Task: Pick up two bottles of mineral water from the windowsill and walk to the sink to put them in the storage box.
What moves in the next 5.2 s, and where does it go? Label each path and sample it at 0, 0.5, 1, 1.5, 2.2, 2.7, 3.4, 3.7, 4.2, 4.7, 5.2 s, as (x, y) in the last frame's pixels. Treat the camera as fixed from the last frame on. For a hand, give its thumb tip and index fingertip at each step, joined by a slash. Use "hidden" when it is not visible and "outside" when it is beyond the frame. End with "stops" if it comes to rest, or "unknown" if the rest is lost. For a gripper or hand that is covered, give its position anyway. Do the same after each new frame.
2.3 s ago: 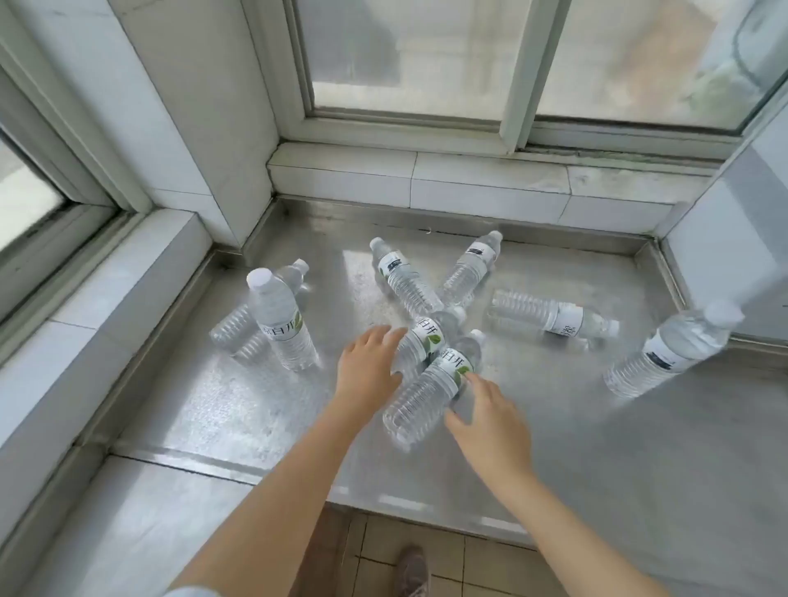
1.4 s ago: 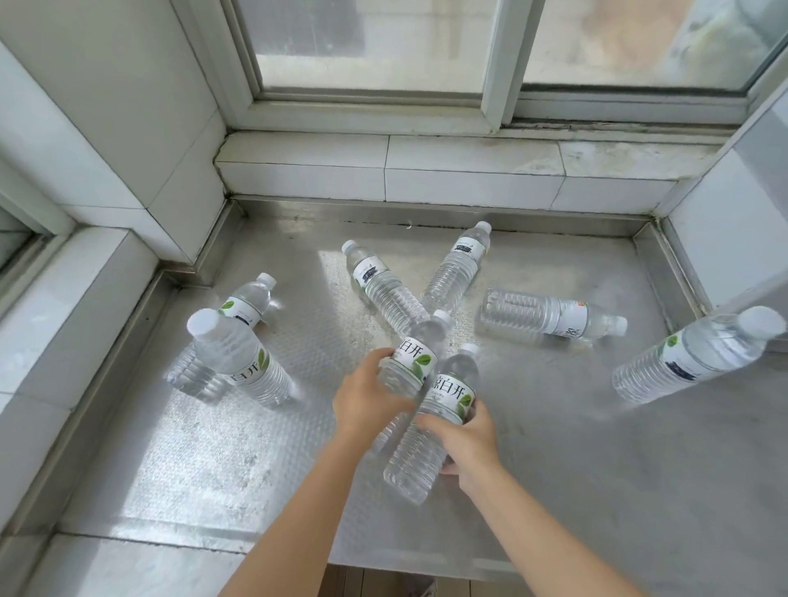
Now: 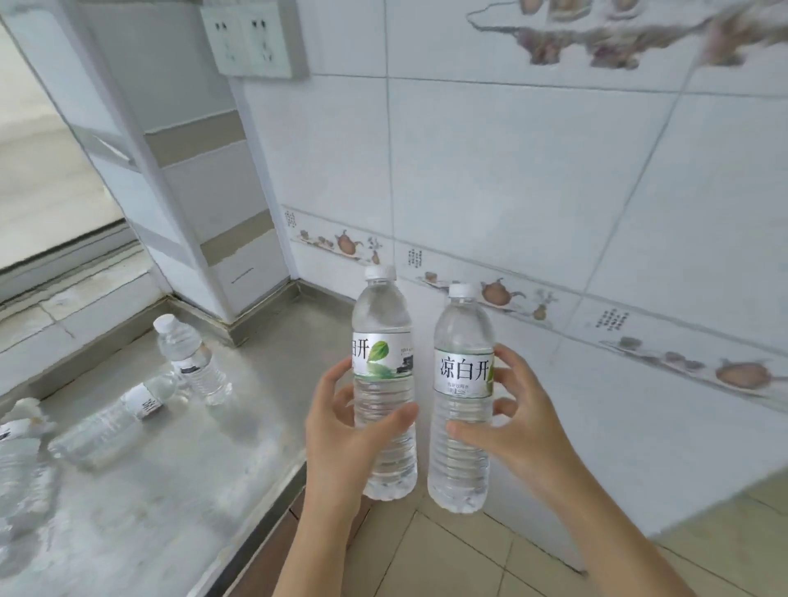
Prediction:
clear water bottle with white cap: (384, 384) (650, 435) outside outside outside outside outside outside outside outside outside
clear water bottle with white cap: (462, 398) (733, 478) outside outside outside outside outside outside outside outside outside
left hand: (418, 420)/(361, 361) (694, 491)/(637, 396) outside outside outside outside outside outside outside outside outside
right hand: (446, 431)/(481, 345) (703, 508)/outside outside outside outside outside outside outside outside outside outside

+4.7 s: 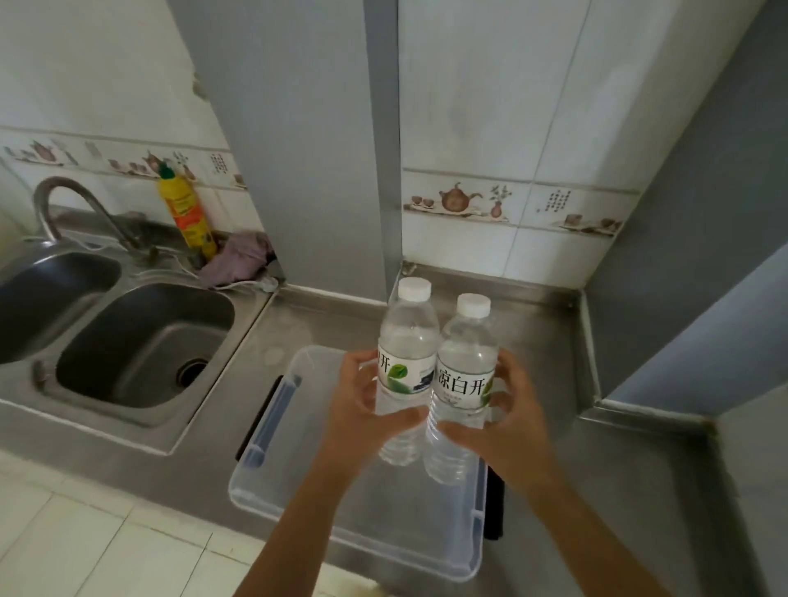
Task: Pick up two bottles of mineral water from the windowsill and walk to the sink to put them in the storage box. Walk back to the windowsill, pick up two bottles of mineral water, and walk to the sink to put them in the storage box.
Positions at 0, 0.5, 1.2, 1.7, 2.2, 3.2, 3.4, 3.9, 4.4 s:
clear water bottle with white cap: (406, 373) (401, 400) (407, 394) (410, 391) (410, 391) hidden hidden hidden hidden
clear water bottle with white cap: (461, 389) (453, 406) (458, 410) (447, 406) (447, 406) hidden hidden hidden hidden
left hand: (423, 421)/(385, 364) (418, 426)/(387, 379) (422, 418)/(395, 367) (451, 418)/(440, 361) outside unknown
right hand: (435, 429)/(480, 352) (424, 418)/(454, 381) (431, 413)/(455, 377) (494, 457)/(521, 429) outside unknown

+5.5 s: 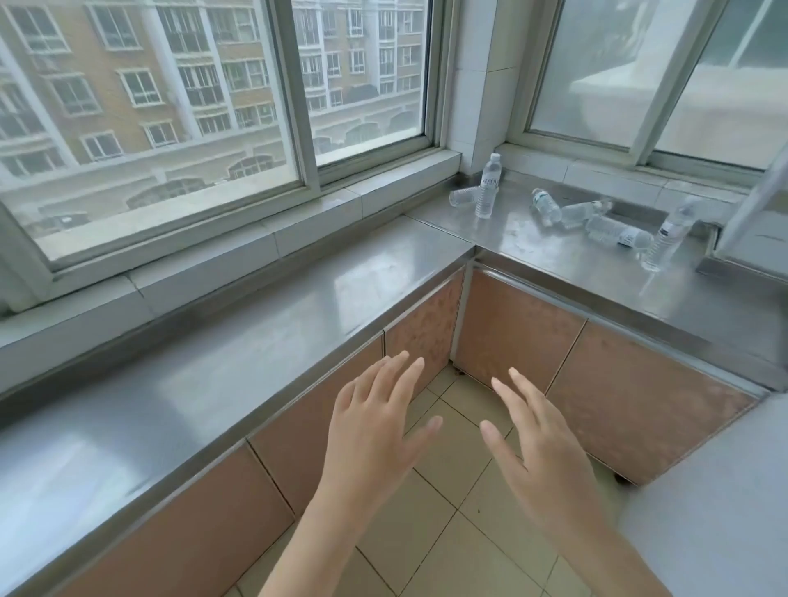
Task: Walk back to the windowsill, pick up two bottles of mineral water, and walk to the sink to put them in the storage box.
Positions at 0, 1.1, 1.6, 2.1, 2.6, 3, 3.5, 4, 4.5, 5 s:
clear water bottle with white cap: (468, 196) (468, 196) (468, 196) (468, 196) (476, 195) (479, 176) (477, 154) (447, 168) (391, 269) (356, 551)
clear water bottle with white cap: (488, 186) (488, 186) (488, 186) (488, 186) (493, 183) (506, 178) (517, 148) (485, 149) (429, 226) (374, 390)
left hand: (437, 417)/(416, 368) (498, 203)/(489, 194) (498, 185)/(487, 176) (473, 192)/(473, 181) (477, 196)/(474, 187) (489, 178)/(479, 164) (498, 150)/(470, 140) (479, 153)/(433, 153) (433, 232)/(363, 263) (404, 450)/(329, 574)
right hand: (487, 427)/(491, 380) (519, 203)/(521, 199) (515, 185)/(516, 189) (487, 189)/(498, 180) (485, 190)/(492, 176) (499, 186)/(505, 174) (509, 153)/(514, 143) (484, 157)/(480, 141) (439, 245)/(413, 205) (408, 420)/(304, 358)

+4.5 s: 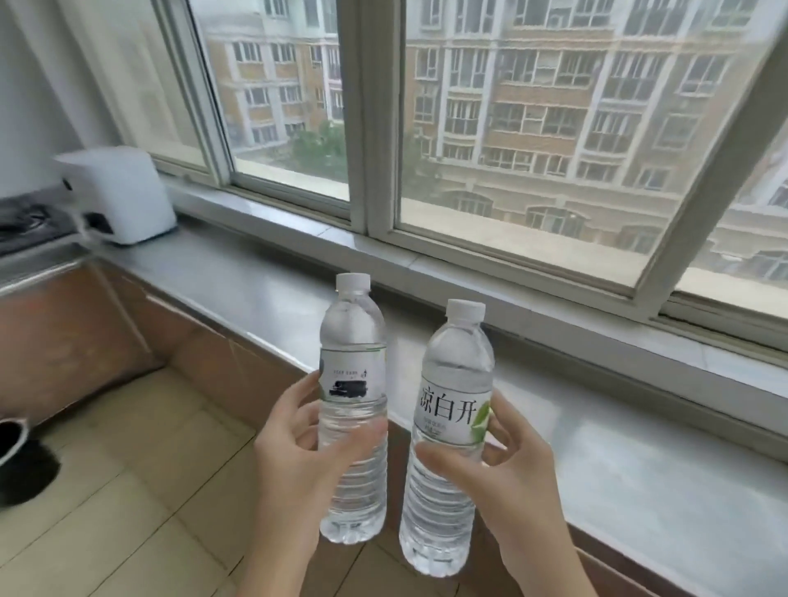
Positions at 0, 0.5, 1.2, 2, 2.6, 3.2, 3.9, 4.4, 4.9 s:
clear water bottle with white cap: (352, 409) outside outside hidden hidden hidden hidden hidden outside
clear water bottle with white cap: (448, 437) (65, 406) outside outside hidden hidden hidden hidden hidden
left hand: (389, 435)/(326, 368) outside outside unknown
right hand: (420, 469)/(452, 390) (43, 442)/(109, 336) outside outside unknown

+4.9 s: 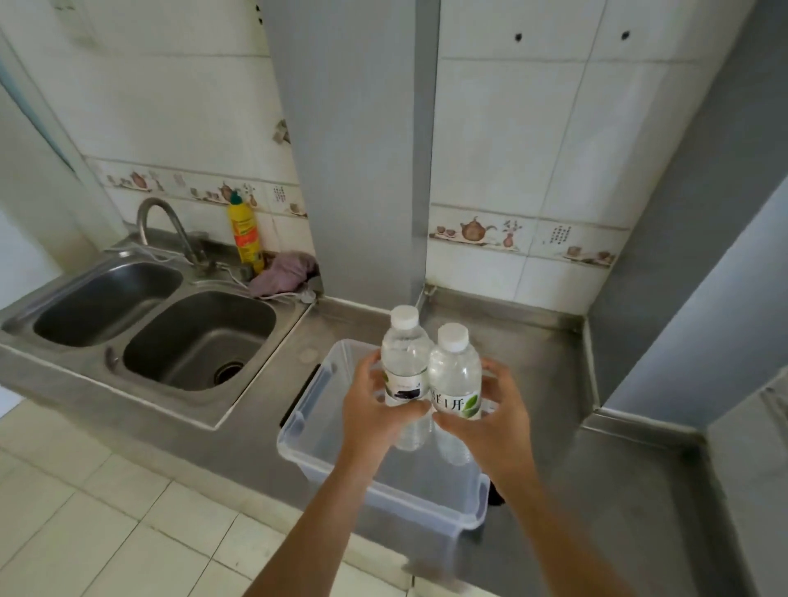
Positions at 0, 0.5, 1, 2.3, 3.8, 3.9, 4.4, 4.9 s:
clear water bottle with white cap: (406, 378) (408, 400) (411, 403) hidden hidden hidden hidden hidden
clear water bottle with white cap: (454, 393) (450, 404) (447, 411) (466, 447) hidden hidden hidden hidden
left hand: (436, 407)/(396, 355) (428, 435)/(401, 386) (427, 445)/(401, 395) (479, 434)/(485, 397) unknown
right hand: (432, 416)/(472, 365) (427, 427)/(469, 394) (427, 433)/(470, 402) (622, 573)/(660, 520) unknown

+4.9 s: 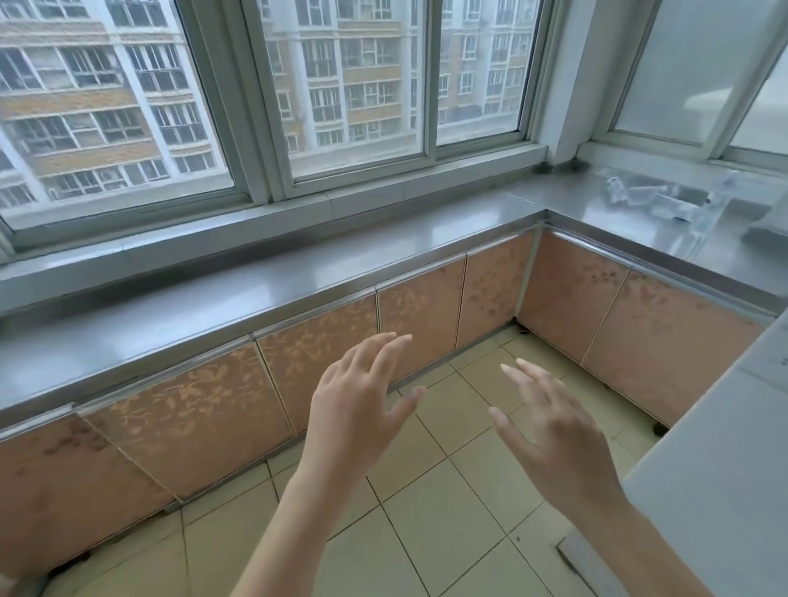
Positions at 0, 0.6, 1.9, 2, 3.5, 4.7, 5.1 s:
clear water bottle with white cap: (675, 208) (675, 208) (675, 208) (675, 208) (680, 214) (697, 149) (688, 135)
clear water bottle with white cap: (712, 207) (712, 207) (712, 207) (712, 207) (719, 205) (728, 157) (720, 139)
left hand: (418, 389)/(403, 340) (455, 239)/(452, 214) (592, 168)/(592, 154) (599, 166)/(600, 153) (670, 211)/(683, 206) (703, 152)/(697, 147) (688, 139)/(691, 133)
right hand: (498, 411)/(503, 373) (493, 244)/(506, 235) (619, 176)/(630, 171) (626, 175)/(637, 170) (701, 213)/(723, 201) (714, 160)/(739, 154) (704, 142)/(740, 132)

